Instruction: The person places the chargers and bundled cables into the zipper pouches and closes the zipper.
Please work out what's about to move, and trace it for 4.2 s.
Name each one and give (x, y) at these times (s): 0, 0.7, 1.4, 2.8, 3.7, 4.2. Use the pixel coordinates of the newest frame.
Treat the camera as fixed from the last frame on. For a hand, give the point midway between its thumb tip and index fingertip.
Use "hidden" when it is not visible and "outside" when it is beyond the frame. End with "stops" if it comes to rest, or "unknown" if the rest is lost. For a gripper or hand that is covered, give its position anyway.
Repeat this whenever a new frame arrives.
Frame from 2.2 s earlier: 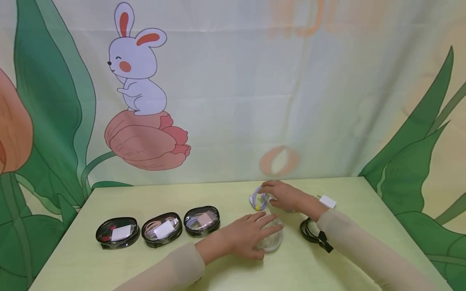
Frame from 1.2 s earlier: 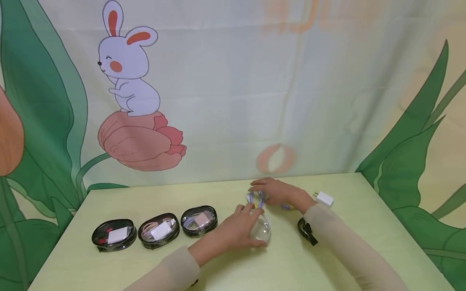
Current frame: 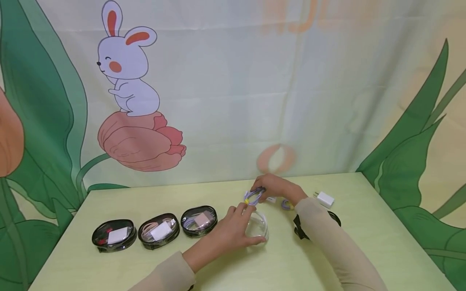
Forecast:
clear zipper pouch with white trim: (256, 228) (255, 228) (254, 225) (249, 222) stops
purple cable bundle with yellow tie: (253, 196) (252, 192) (257, 189) (254, 216) (246, 214) (247, 217)
left hand: (252, 216) (251, 214) (250, 211) (242, 209) stops
right hand: (248, 191) (246, 187) (251, 185) (250, 211) (242, 200) (243, 207)

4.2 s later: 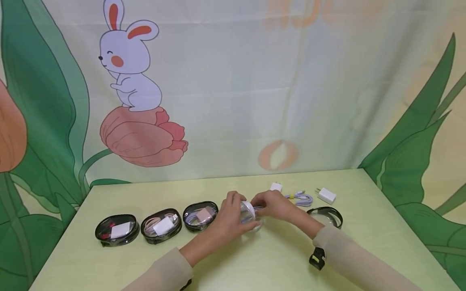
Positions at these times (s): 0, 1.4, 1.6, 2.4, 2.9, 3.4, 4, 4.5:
right hand: (245, 203) (243, 213) (243, 212) (239, 207) (252, 191) (267, 186) (260, 187) (259, 187)

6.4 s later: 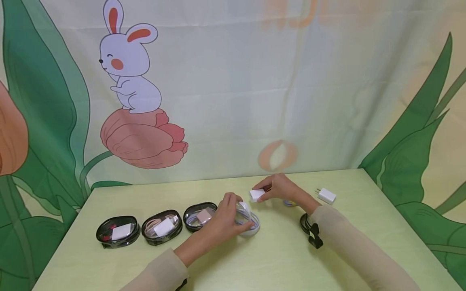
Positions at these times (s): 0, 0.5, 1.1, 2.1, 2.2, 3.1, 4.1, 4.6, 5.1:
white USB charger: (257, 194) (253, 204) (244, 211) (244, 216) (245, 217) (251, 216) stops
left hand: (242, 205) (242, 205) (241, 204) (238, 213) (238, 213) (232, 217) (237, 218) (240, 221) (243, 221)
right hand: (248, 190) (245, 199) (239, 202) (247, 197) (248, 198) (250, 195) (249, 206) stops

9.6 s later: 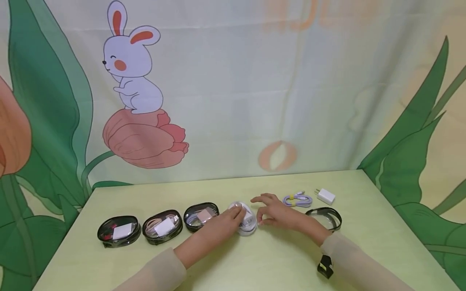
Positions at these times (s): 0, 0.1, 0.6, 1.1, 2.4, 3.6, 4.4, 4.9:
purple cable bundle with yellow tie: (246, 223) (246, 223) hidden hidden hidden (237, 218) stops
clear zipper pouch with black trim: (321, 221) (321, 221) (321, 221) (321, 221) (321, 221) (321, 221) (310, 221) (304, 221)
left hand: (233, 208) (234, 208) (236, 211) (238, 209) (239, 208) (281, 216) (289, 227) (290, 223)
right hand: (253, 215) (253, 215) (252, 209) (251, 212) (247, 215) (289, 190) (292, 187) (293, 188)

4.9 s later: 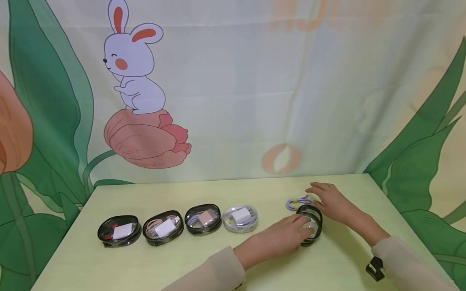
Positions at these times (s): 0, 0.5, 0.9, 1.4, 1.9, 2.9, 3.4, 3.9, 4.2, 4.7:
clear zipper pouch with black trim: (307, 226) (302, 231) (302, 232) (302, 231) (298, 224) (292, 221) stops
purple cable bundle with yellow tie: (300, 204) (300, 204) (300, 204) (300, 204) (300, 204) (301, 202) (301, 201) (302, 200) (301, 197) (303, 193)
left hand: (293, 227) (291, 228) (295, 226) (301, 226) (296, 218) (284, 219) (285, 216) stops
right hand: (296, 191) (296, 190) (295, 191) (296, 193) (295, 193) (288, 196) (289, 196) (291, 196) (293, 192) (294, 188)

